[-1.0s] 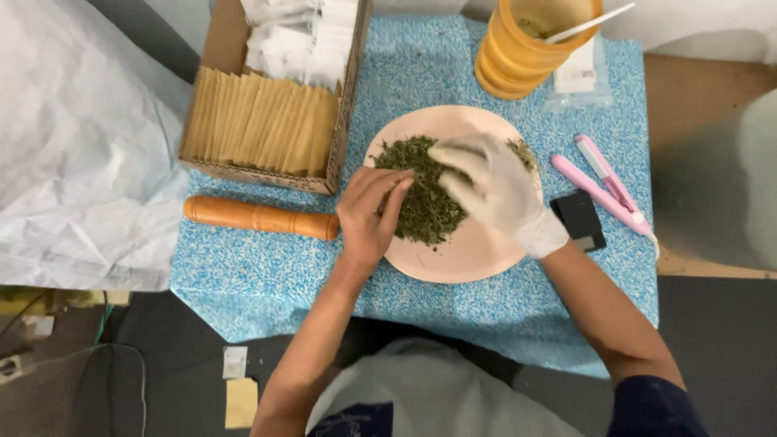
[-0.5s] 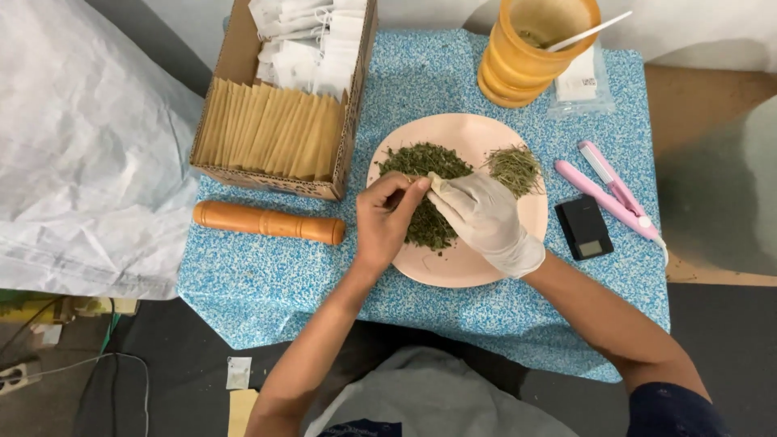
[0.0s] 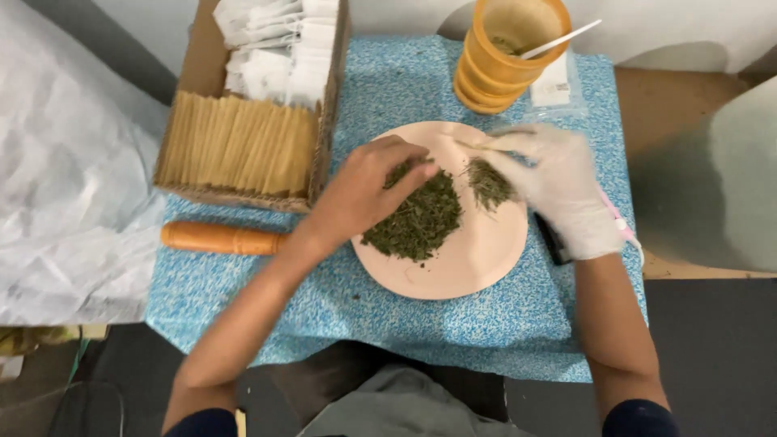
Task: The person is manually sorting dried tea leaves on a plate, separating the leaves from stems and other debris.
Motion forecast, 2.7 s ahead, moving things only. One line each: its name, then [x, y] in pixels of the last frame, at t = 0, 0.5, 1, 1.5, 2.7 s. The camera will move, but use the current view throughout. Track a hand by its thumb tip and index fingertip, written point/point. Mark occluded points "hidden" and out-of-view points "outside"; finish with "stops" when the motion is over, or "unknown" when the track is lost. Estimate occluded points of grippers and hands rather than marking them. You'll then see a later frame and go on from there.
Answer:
thin dried tea stem: [467, 146] [501, 154] hidden hidden hidden
left hand: [432, 169]/[431, 155] [397, 184]/[401, 182] [392, 193]/[415, 181] [400, 209]/[406, 196] [403, 188]/[402, 190]
right hand: [479, 156]/[486, 153] [501, 159]/[504, 153] [448, 179]/[450, 166] [427, 216]/[432, 197] [424, 186]/[416, 171]

